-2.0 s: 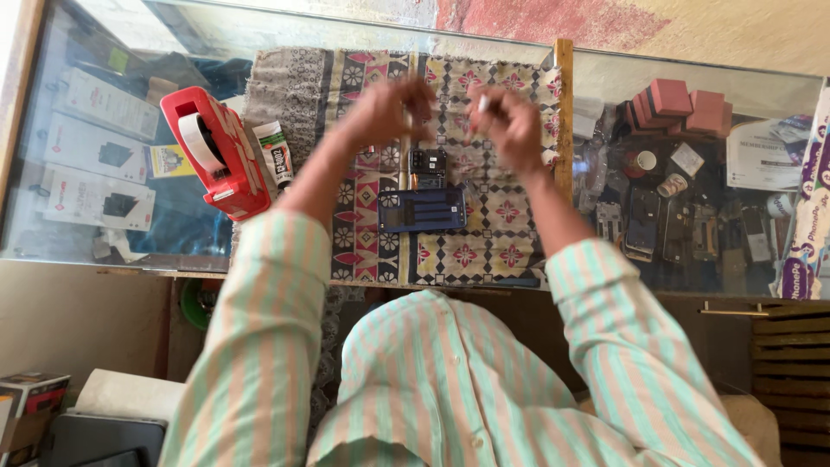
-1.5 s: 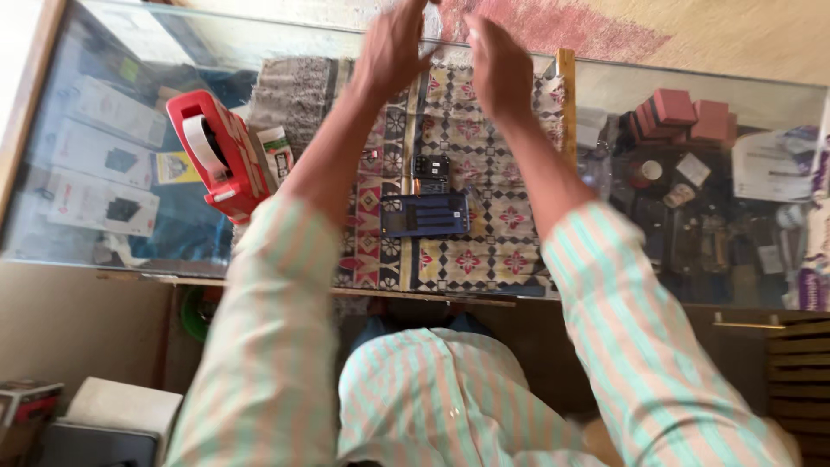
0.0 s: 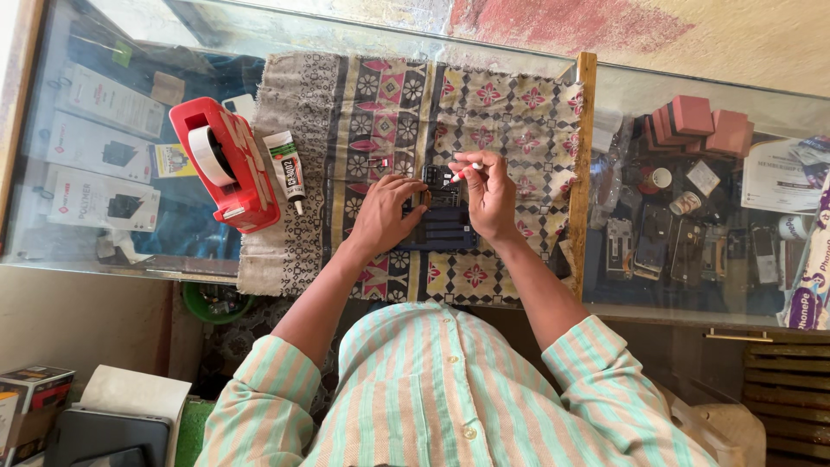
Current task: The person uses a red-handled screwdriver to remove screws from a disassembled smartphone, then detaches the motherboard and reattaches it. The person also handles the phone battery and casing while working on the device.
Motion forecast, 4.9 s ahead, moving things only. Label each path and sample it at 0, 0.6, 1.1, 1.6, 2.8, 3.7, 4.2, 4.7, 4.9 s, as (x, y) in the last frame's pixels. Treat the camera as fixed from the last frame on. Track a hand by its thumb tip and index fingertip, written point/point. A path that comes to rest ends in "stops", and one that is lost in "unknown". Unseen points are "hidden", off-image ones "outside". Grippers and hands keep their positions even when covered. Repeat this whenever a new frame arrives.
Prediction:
red-handled screwdriver: (463, 173) (446, 178) (432, 185) (446, 160) (430, 161) (442, 153) (433, 156) (434, 157) (441, 158)
left hand: (422, 209)/(422, 185) (425, 189)/(427, 172) (438, 190)/(438, 179) (440, 180)/(429, 171) (432, 175)/(433, 168) (434, 165)/(439, 149) (435, 165)/(439, 158) (435, 169)/(438, 158) (439, 172)/(433, 158)
right hand: (468, 167)/(469, 158) (445, 178)/(433, 168) (442, 184)/(439, 176) (426, 163)/(429, 152) (430, 167)/(429, 157) (430, 160)/(440, 145) (433, 161)/(426, 143) (434, 159)/(428, 144) (429, 164)/(432, 146)

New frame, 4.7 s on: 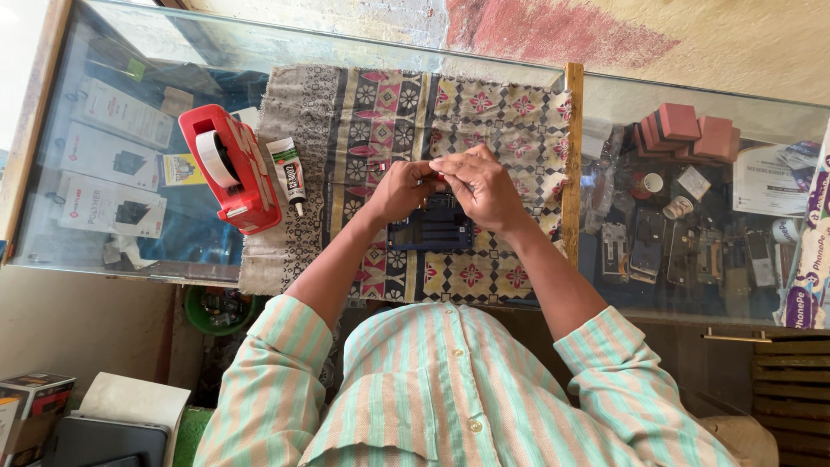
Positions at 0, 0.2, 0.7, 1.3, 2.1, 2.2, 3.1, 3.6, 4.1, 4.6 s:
left hand: (442, 186)/(444, 176) (445, 189)/(440, 176) (445, 191)/(438, 174) (439, 187)/(445, 180) (443, 188)/(436, 173) (439, 189)/(439, 175) (440, 258)/(426, 200) (437, 285)/(436, 212) (437, 293)/(434, 221) (442, 302)/(439, 230)
right hand: (442, 177)/(437, 163) (438, 182)/(440, 164) (433, 180)/(436, 163) (439, 179)/(410, 153) (434, 179)/(433, 163) (438, 178)/(431, 163) (437, 184)/(442, 158) (443, 170)/(452, 145) (437, 175)/(444, 150) (438, 187)/(442, 161)

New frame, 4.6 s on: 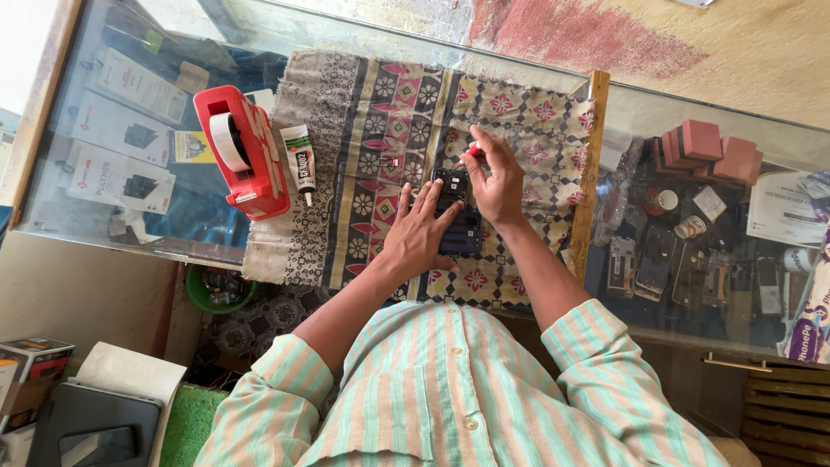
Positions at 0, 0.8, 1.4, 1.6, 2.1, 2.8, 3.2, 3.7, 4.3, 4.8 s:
red-handled screwdriver: (472, 153) (461, 152) (472, 147) (469, 151) (491, 146) (488, 151) (495, 152) (491, 149) (489, 156) (500, 150)
left hand: (455, 275)/(459, 201) (460, 272)/(463, 198) (464, 273)/(468, 200) (466, 271)/(469, 199) (466, 268)/(471, 195) (468, 268)/(472, 196) (470, 269)/(474, 197) (473, 270)/(476, 198) (473, 270)/(477, 199) (479, 271)/(483, 198)
right hand: (463, 156)/(471, 128) (459, 156)/(453, 134) (460, 153)/(461, 125) (466, 152)/(463, 126) (491, 145)/(495, 118) (482, 155)/(483, 128) (477, 154)/(483, 128) (484, 149)/(484, 127) (478, 157)/(479, 136) (494, 153)/(497, 129)

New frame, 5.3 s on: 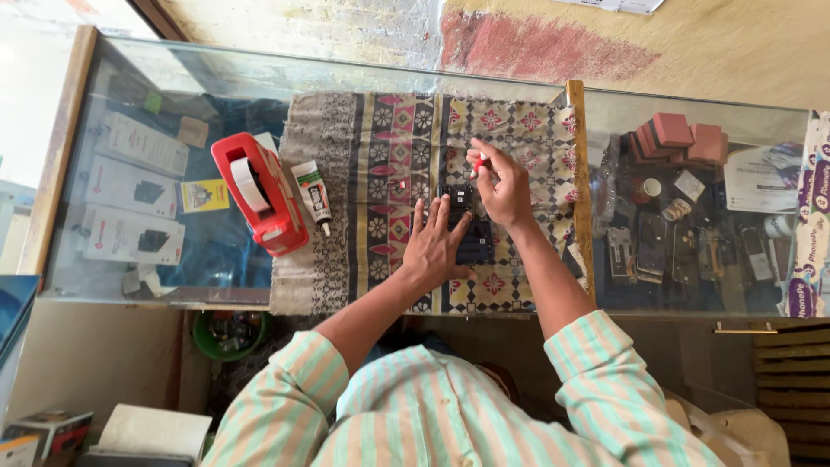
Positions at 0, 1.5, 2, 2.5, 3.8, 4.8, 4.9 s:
red-handled screwdriver: (479, 166) (455, 174) (451, 166) (448, 168) (447, 171) (460, 152) (459, 155)
left hand: (473, 279)/(466, 210) (464, 281)/(456, 211) (465, 278)/(457, 208) (434, 234)/(410, 199) (457, 186)/(444, 165) (454, 252)/(443, 209) (455, 253)/(444, 210)
right hand: (476, 165)/(475, 139) (448, 177)/(449, 153) (445, 169)/(438, 148) (446, 172)/(440, 152) (441, 176)/(434, 154) (453, 156)/(455, 132) (454, 157)/(456, 133)

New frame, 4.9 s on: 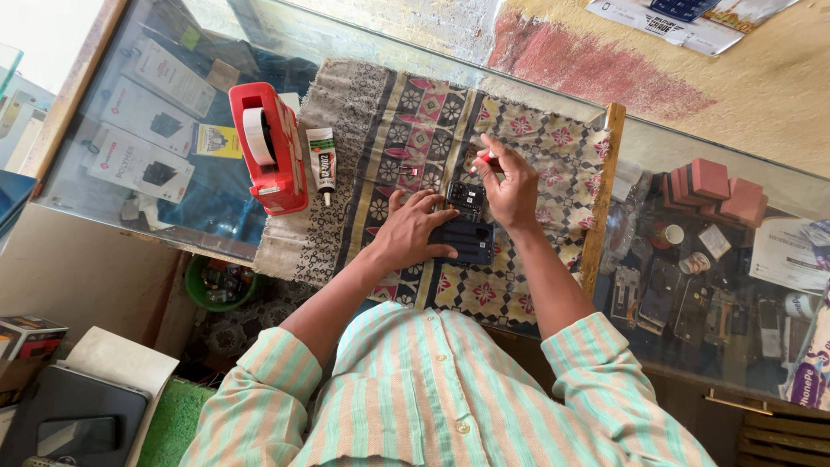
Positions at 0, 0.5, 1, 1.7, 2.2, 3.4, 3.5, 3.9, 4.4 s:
red-handled screwdriver: (482, 158) (479, 162) (470, 158) (473, 158) (475, 156) (482, 154) (473, 162) (465, 171) (450, 181)
right hand: (476, 159)/(484, 135) (470, 166)/(475, 140) (462, 161)/(463, 137) (462, 159)/(468, 137) (472, 157)/(469, 132) (480, 156)/(482, 130) (473, 163)/(475, 137) (466, 172)/(467, 147) (451, 187)/(446, 163)

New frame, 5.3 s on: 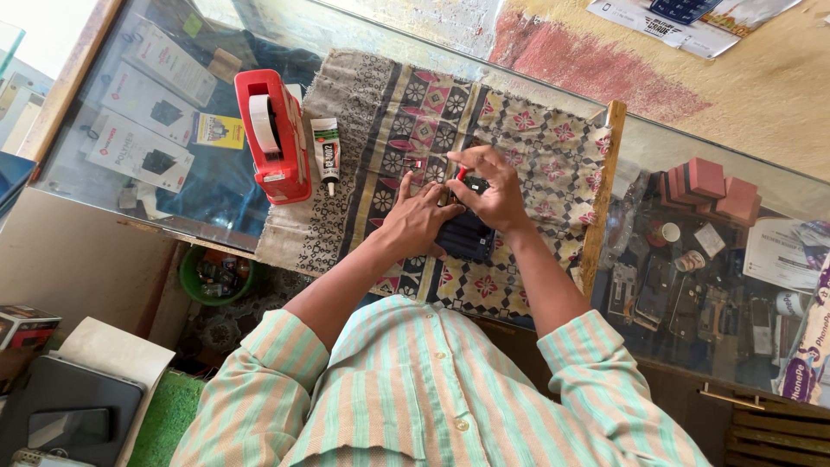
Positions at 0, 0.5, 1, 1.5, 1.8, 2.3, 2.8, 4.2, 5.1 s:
red-handled screwdriver: (460, 175) (462, 170) (459, 174) (451, 180) (452, 172) (447, 173) (459, 164) (467, 193) (466, 196)
right hand: (455, 181)/(455, 155) (454, 176)/(453, 151) (454, 177)/(448, 150) (440, 182)/(437, 155) (449, 171)/(444, 150) (440, 176)/(440, 149) (453, 167)/(454, 141) (461, 194)/(465, 170) (464, 189)/(478, 182)

